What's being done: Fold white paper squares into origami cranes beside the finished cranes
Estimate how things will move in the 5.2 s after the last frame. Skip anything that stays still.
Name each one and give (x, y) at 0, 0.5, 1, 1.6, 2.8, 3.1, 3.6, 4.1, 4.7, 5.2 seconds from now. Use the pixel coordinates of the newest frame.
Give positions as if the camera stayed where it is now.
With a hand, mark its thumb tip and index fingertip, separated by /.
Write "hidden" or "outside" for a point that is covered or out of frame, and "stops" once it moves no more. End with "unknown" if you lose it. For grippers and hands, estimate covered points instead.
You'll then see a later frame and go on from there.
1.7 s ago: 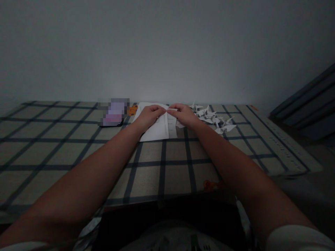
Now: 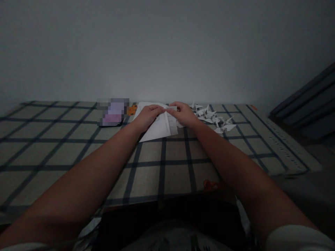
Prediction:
white printed paper square: (159, 127) (160, 126) (159, 126) (160, 124) (160, 124) (160, 123) (160, 122) (160, 121) stops

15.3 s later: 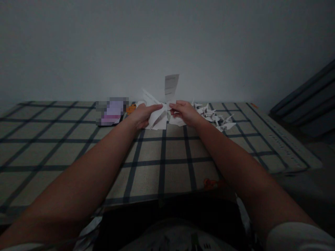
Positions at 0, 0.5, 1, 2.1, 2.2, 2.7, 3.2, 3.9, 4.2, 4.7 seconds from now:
white printed paper square: (155, 112) (153, 110) (155, 111) (160, 104) (161, 104) (158, 100) (160, 101) (164, 104) (165, 106) (165, 107)
white printed paper strip: (171, 90) (174, 109) (176, 114) stops
left hand: (163, 107)/(163, 104) (159, 101)/(158, 100) (159, 98)/(160, 102) (161, 101)/(163, 104) (162, 102)/(164, 103) (152, 98)/(156, 95) (152, 97)/(160, 96) (166, 107)/(164, 104) (166, 108)/(166, 106) (165, 108)/(164, 108)
right hand: (169, 105)/(170, 109) (180, 113)/(182, 119) (177, 111)/(184, 112) (168, 103)/(168, 105) (168, 103)/(168, 106) (176, 103)/(175, 101) (166, 115)/(165, 108) (170, 102)/(174, 100) (170, 101)/(172, 105) (170, 100)/(172, 109)

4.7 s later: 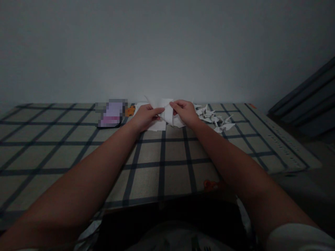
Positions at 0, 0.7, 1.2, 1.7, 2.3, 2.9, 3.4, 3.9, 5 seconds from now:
left hand: (165, 110)/(163, 109) (165, 111)/(165, 110) (165, 111)/(165, 110) (164, 108)/(161, 110) (162, 104)/(158, 108) (157, 100)/(155, 103) (151, 95)/(148, 101) (144, 92)/(145, 97) (163, 107)/(161, 109)
right hand: (169, 102)/(172, 110) (170, 101)/(173, 107) (170, 101)/(172, 108) (174, 98)/(176, 105) (173, 98)/(175, 104) (172, 100)/(174, 105) (171, 101)/(173, 107) (170, 101)/(173, 107) (166, 105)/(171, 114)

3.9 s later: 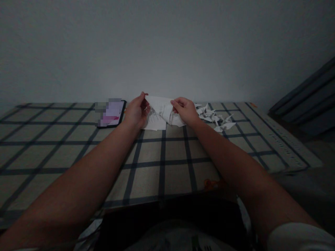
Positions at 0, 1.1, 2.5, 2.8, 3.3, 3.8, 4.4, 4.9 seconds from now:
white printed paper square: (162, 107) (161, 106) (171, 97) (172, 97) (173, 96) (164, 104) (163, 103) (164, 108)
left hand: (144, 91)/(145, 96) (163, 106)/(161, 108) (165, 111)/(164, 114) (166, 113)/(165, 115) (166, 114)/(167, 111) (161, 103)/(160, 107) (159, 103)/(158, 102) (161, 101)/(164, 107)
right hand: (170, 100)/(173, 107) (166, 104)/(171, 113) (177, 95)/(178, 106) (178, 95)/(179, 106) (180, 93)/(181, 104) (170, 99)/(173, 110) (173, 99)/(173, 106) (167, 102)/(170, 108)

